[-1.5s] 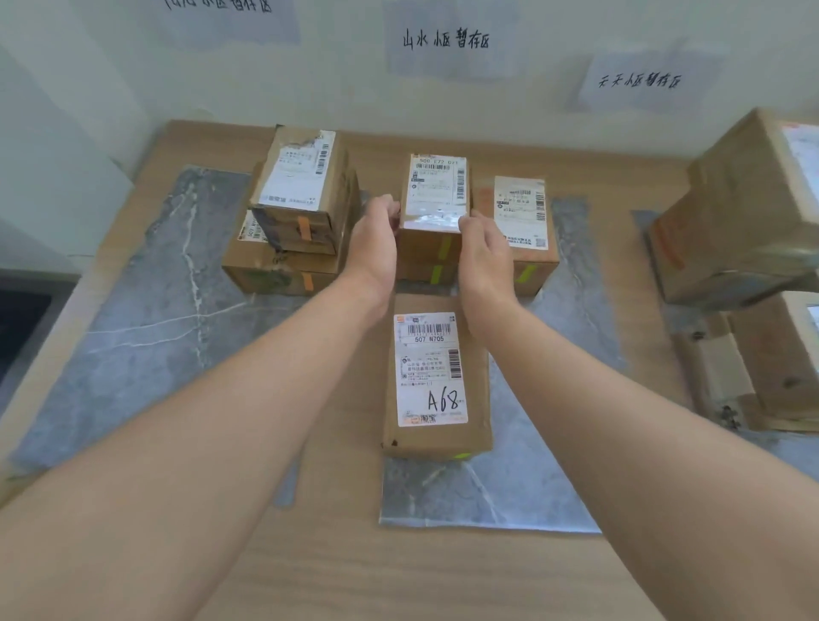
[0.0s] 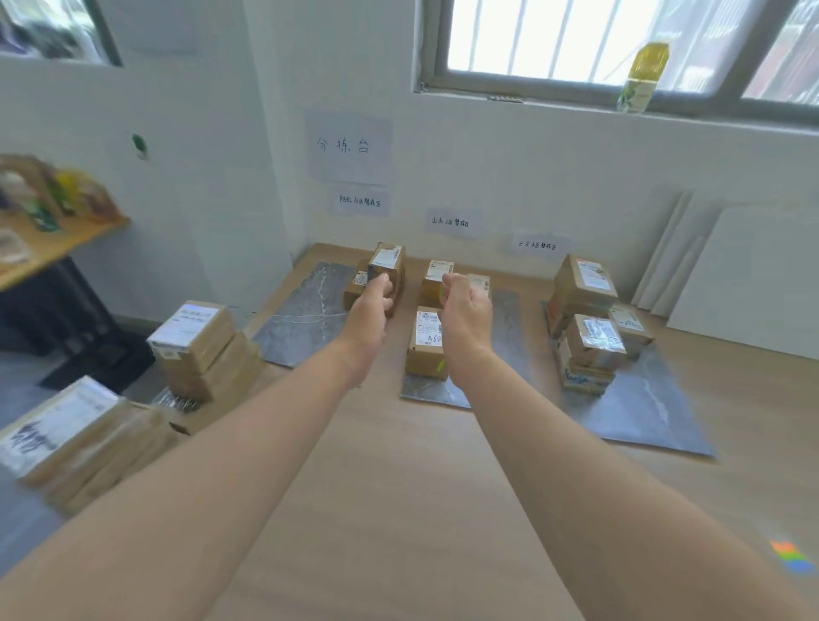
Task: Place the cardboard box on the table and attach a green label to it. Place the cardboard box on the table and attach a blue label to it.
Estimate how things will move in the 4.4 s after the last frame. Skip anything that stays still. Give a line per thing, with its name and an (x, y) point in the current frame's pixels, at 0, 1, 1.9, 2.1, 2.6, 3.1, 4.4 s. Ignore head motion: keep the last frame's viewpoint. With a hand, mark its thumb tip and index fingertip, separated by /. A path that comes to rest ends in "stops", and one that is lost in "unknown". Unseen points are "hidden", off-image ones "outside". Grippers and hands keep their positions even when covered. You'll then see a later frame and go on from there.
small cardboard box with bold black handwriting: (61, 433) (61, 433) (61, 433) (59, 432) (90, 390) (228, 353) (485, 428)
left hand: (384, 276)/(396, 283) (72, 370)/(135, 369) outside outside/(22, 416) outside/(60, 377) (132, 303)/(188, 342) (434, 376)/(460, 409)
right hand: (450, 279)/(446, 302) (220, 373)/(225, 389) (70, 420)/(64, 430) (66, 430)/(82, 417) (95, 383)/(104, 371) (251, 346)/(238, 352) (538, 432)/(509, 436)

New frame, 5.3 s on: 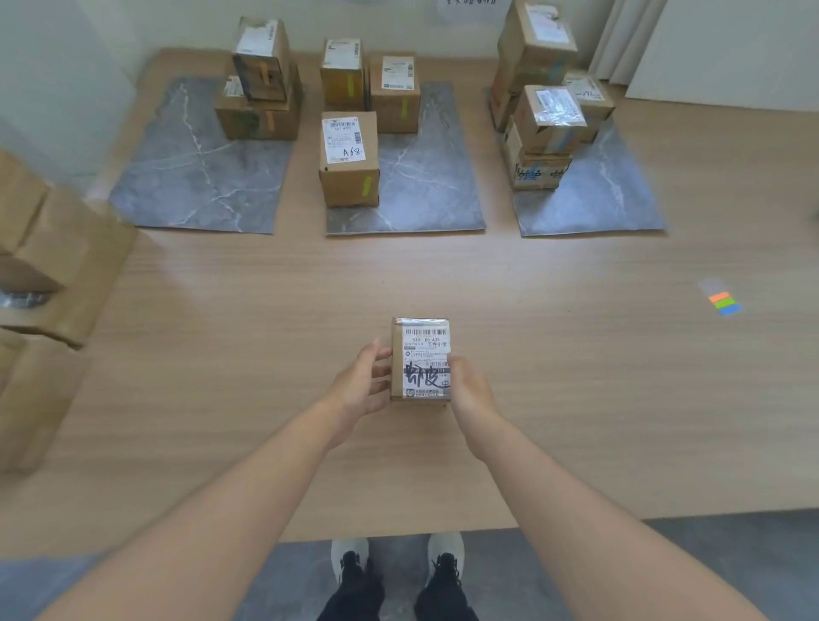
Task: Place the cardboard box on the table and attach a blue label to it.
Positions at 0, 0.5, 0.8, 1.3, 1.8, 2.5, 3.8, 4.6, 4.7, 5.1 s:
pad of orange, green and blue sticky tabs: (723, 302) (723, 302) (723, 302) (723, 302) (723, 302) (728, 299) (736, 312) (772, 299) (772, 300) (785, 300)
left hand: (377, 344)/(398, 354) (429, 245)/(431, 258) (567, 236)/(557, 256) (727, 278)/(713, 303) (750, 276)/(743, 302) (724, 256)/(727, 277) (731, 283)/(733, 306) (767, 301)/(762, 319) (766, 301)/(762, 320) (772, 278)/(761, 283)
right hand: (456, 358)/(434, 365) (535, 299)/(515, 302) (663, 304)/(627, 311) (789, 349)/(755, 343) (791, 334)/(773, 330) (731, 308)/(736, 304) (742, 314)/(728, 307) (784, 297)/(786, 287) (795, 293)/(802, 282) outside

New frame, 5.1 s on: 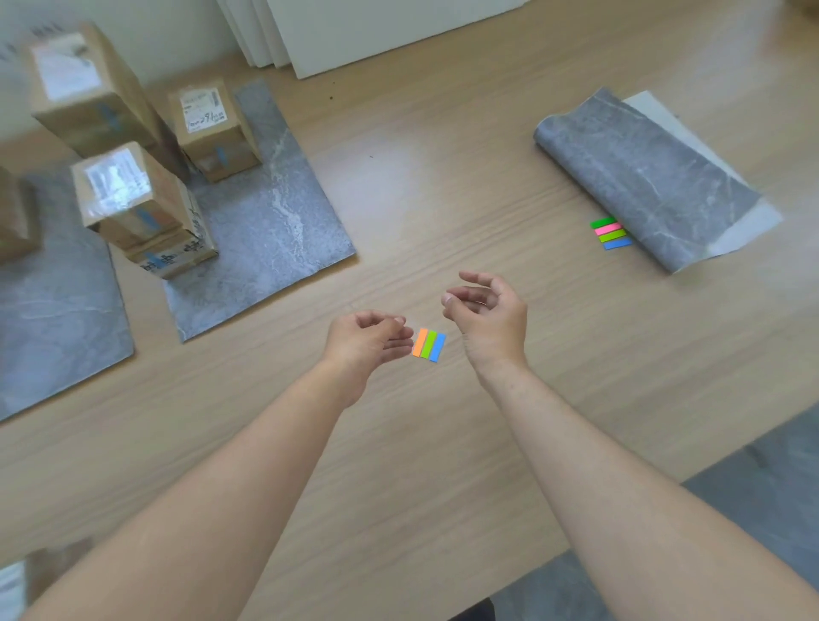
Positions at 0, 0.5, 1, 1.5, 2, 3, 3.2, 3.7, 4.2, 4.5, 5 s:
small cardboard box with bold black handwriting: (25, 592) (25, 592) (25, 592) (25, 592) (25, 592) (25, 592) (25, 592) (32, 601) (39, 594) (48, 585) outside
blue sticky tab: hidden hidden hidden (444, 336) (400, 320) outside outside outside outside outside outside
left hand: (402, 326)/(402, 329) (388, 364)/(398, 362) (395, 357)/(407, 354) (431, 361)/(437, 358) (395, 334)/(403, 341) outside outside outside outside outside outside
right hand: (451, 300)/(462, 281) (419, 371)/(428, 351) (436, 349)/(429, 340) (459, 326)/(447, 317) (418, 324)/(419, 300) outside outside outside outside outside outside

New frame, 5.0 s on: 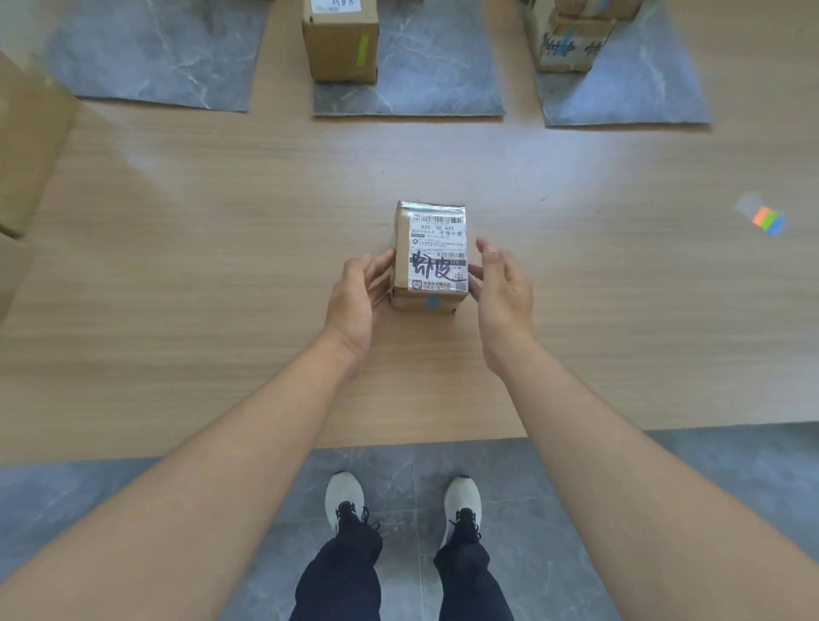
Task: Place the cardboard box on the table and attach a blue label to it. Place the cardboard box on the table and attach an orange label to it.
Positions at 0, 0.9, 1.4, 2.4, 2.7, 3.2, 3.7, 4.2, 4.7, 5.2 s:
small cardboard box with bold black handwriting: (430, 256) outside hidden outside outside outside outside stops
blue sticky tab: (433, 302) outside outside outside outside outside outside outside hidden hidden

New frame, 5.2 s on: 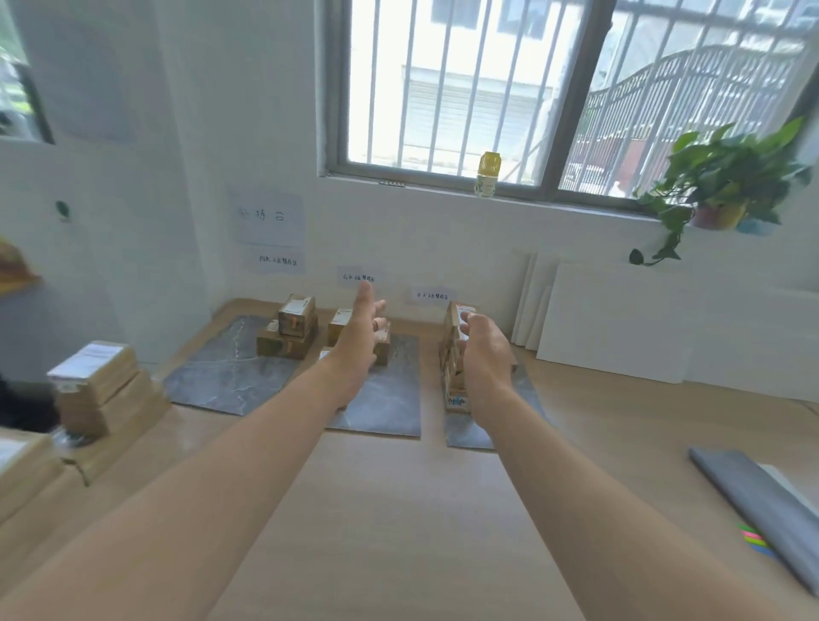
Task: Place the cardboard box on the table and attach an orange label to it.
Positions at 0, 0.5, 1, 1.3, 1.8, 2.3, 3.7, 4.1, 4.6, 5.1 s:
wider cardboard box with red-marked shipping label: (19, 467) (19, 467) (19, 467) (19, 467) (19, 467) outside (147, 324) (198, 343) (312, 387) (398, 440)
left hand: (362, 283)/(384, 301) (164, 323)/(218, 338) outside outside outside outside (27, 255)/(98, 298) (100, 275)/(154, 314) (251, 320)/(287, 360) (362, 402)/(378, 429)
right hand: (473, 319)/(456, 331) (303, 338)/(287, 348) (60, 396)/(39, 405) (9, 422)/outside (11, 451)/(2, 465) (2, 456)/outside (151, 301)/(135, 313) (218, 320)/(196, 326) (342, 375)/(315, 378) (436, 434)/(416, 441)

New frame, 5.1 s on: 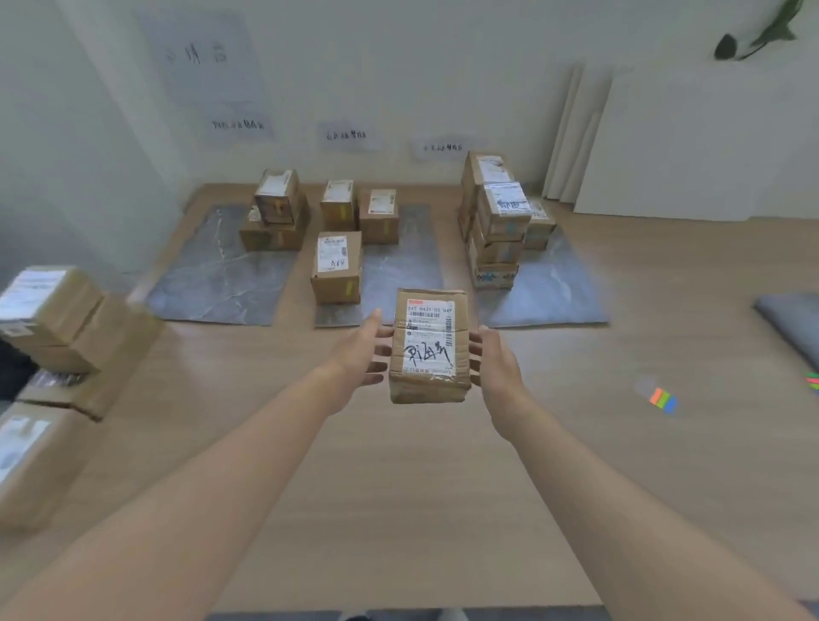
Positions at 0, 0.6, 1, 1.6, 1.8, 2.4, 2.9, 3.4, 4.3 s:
wider cardboard box with red-marked shipping label: (430, 344) (429, 409) stops
orange sticky tab: hidden hidden hidden hidden hidden hidden hidden (652, 400) (673, 384)
left hand: (378, 310)/(403, 338) (393, 387)/(409, 404) (407, 349)/(409, 352) (572, 350)/(573, 356) (622, 359)/(622, 367) (650, 361)/(647, 372) (646, 362)/(652, 377) (650, 365)/(658, 383) (672, 379)/(665, 395)
right hand: (480, 337)/(455, 348) (464, 397)/(446, 415) (503, 385)/(491, 388) (656, 394)/(640, 389) (687, 390)/(676, 390) (647, 403)/(652, 395) (651, 397)/(651, 394) (662, 395)/(652, 394) (686, 389)/(683, 377)

